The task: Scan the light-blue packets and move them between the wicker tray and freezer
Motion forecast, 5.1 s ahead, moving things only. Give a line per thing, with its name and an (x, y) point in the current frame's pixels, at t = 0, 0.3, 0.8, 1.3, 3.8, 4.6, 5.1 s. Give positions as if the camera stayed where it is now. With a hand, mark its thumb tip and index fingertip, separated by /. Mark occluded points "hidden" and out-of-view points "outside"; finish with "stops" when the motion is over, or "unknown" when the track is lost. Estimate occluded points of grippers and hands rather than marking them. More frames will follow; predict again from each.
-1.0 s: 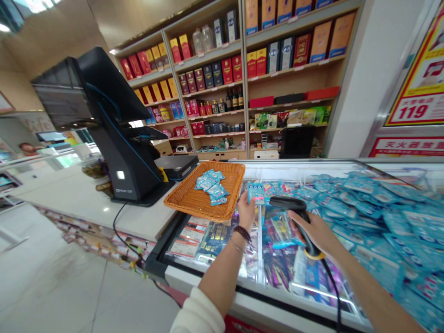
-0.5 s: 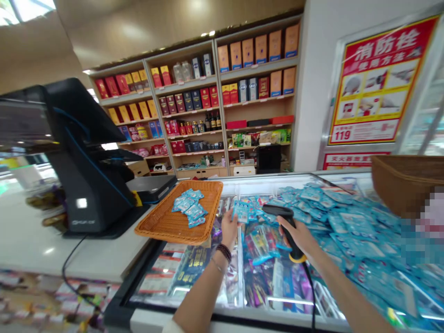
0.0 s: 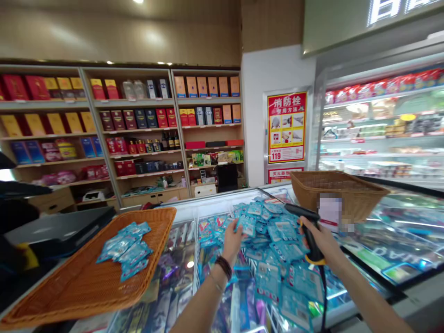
black and yellow barcode scanner: (310, 231) (318, 233) (235, 237) (218, 253) (217, 255) (293, 232) (302, 236)
light-blue packet: hidden hidden hidden (139, 252) hidden (232, 230) hidden
left hand: (244, 223)/(241, 218) (254, 212)/(246, 203) (166, 235)/(167, 225) (144, 253)/(129, 252) unknown
right hand: (297, 217)/(300, 224) (304, 220)/(307, 227) (224, 228)/(230, 236) (207, 244)/(211, 251) (207, 248)/(211, 256) (280, 220)/(283, 227) (288, 223)/(292, 232)

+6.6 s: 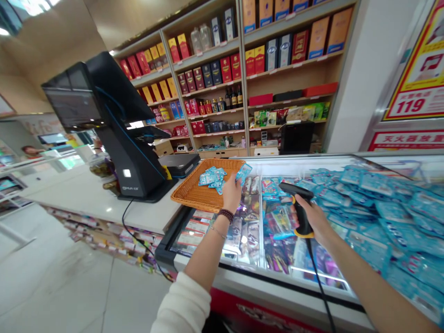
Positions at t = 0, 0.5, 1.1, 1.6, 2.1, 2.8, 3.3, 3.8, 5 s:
black and yellow barcode scanner: (300, 205) (299, 206) (297, 207) (297, 207) (294, 209) (441, 206) outside (338, 193) (301, 205)
light-blue packet: (243, 173) (259, 188) (260, 188) (259, 189) (258, 189) (300, 183) hidden hidden hidden
left hand: (239, 179)/(241, 177) (259, 195)/(260, 195) (259, 195)/(259, 194) (257, 195)/(259, 194) (258, 194)/(259, 195) (302, 186)/(294, 190) (357, 184)/(350, 175) (238, 175)/(237, 168) (226, 192)/(220, 189)
right hand: (292, 194)/(291, 200) (290, 195)/(290, 203) (286, 197)/(289, 205) (287, 197)/(289, 205) (286, 198)/(286, 208) (420, 186)/(419, 197) outside (326, 182)/(328, 191) (292, 194)/(291, 202)

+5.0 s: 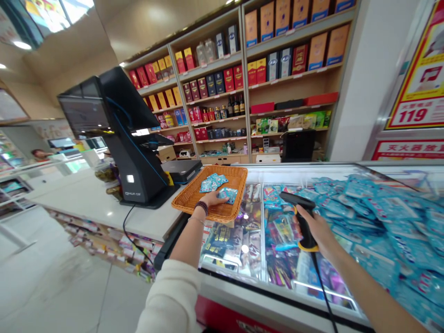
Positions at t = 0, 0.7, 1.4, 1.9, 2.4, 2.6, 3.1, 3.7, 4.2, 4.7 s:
black and yellow barcode scanner: (303, 216) (305, 218) (301, 219) (300, 222) (300, 223) (309, 220) outside (416, 224) (302, 211) (307, 217)
light-blue packet: (226, 194) (251, 185) (260, 196) (255, 194) (255, 194) (257, 194) (328, 194) hidden hidden hidden
left hand: (228, 200)/(222, 196) (250, 184)/(246, 183) (262, 198)/(262, 201) (258, 196)/(257, 202) (256, 196)/(256, 204) (260, 196)/(259, 202) (334, 200)/(321, 204) (316, 183)/(310, 172) (229, 193)/(227, 187) (229, 188)/(226, 189)
right hand: (294, 205)/(294, 212) (294, 205)/(296, 212) (292, 207)/(293, 218) (288, 210)/(292, 222) (289, 210)/(293, 222) (296, 207)/(302, 220) (428, 202)/(428, 216) (398, 205)/(394, 216) (293, 199)/(295, 207) (297, 204)/(299, 214)

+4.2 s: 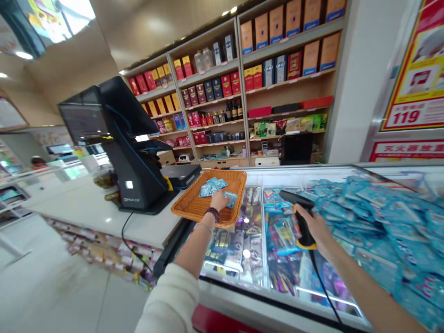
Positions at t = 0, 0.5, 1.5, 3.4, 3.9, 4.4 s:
black and yellow barcode scanner: (302, 215) (307, 220) (302, 222) (339, 218) outside (375, 211)
light-blue packet: (230, 199) (231, 192) (264, 202) (266, 202) (363, 195) hidden
left hand: (229, 198)/(226, 191) (228, 192)/(226, 193) (261, 208)/(261, 203) (267, 203)/(263, 201) (358, 200)/(346, 194) (279, 190)/(278, 183)
right hand: (292, 203)/(295, 210) (297, 208)/(299, 218) (292, 211)/(295, 222) (327, 204)/(327, 214) outside (358, 195)/(361, 206)

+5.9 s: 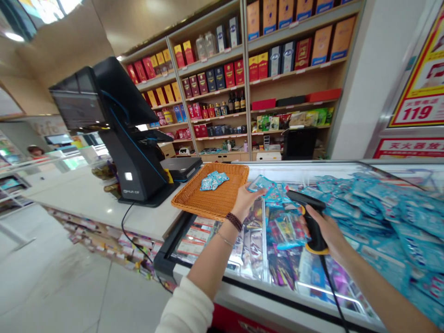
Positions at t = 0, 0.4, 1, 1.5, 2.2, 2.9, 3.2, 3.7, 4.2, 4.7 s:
black and yellow barcode scanner: (311, 216) (310, 216) (309, 218) (309, 218) (310, 219) outside outside (347, 205) (307, 210) (304, 213)
light-blue packet: (260, 186) (264, 192) (269, 200) (269, 200) (266, 197) (329, 192) (366, 183) hidden hidden hidden
light-blue packet: hidden hidden hidden hidden hidden hidden hidden hidden (210, 179) (231, 186)
right hand: (303, 205)/(301, 211) (302, 204)/(300, 211) (300, 207)/(302, 217) (301, 207)/(301, 219) (301, 207)/(300, 216) outside outside (334, 190)/(334, 200) (297, 198)/(295, 204) (294, 201)/(297, 211)

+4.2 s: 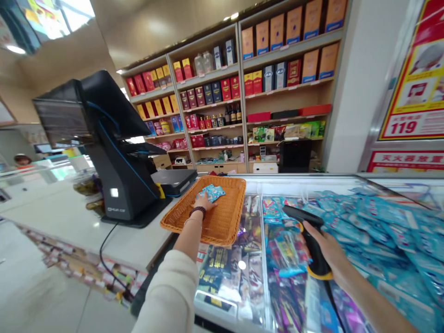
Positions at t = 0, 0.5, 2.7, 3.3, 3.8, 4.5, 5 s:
black and yellow barcode scanner: (312, 236) (309, 239) (319, 245) outside outside (296, 230) (301, 235)
light-blue packet: (205, 194) (228, 203) (271, 218) (342, 212) hidden hidden hidden
left hand: (216, 205)/(206, 192) (228, 218)/(230, 207) (274, 226)/(271, 223) (342, 217)/(327, 205) (351, 202)/(333, 183) (227, 203)/(222, 198) (224, 206)/(219, 201)
right hand: (300, 221)/(298, 227) (297, 224)/(301, 235) (307, 232)/(311, 247) outside (438, 245)/(437, 259) (286, 218)/(289, 227) (290, 222)/(293, 232)

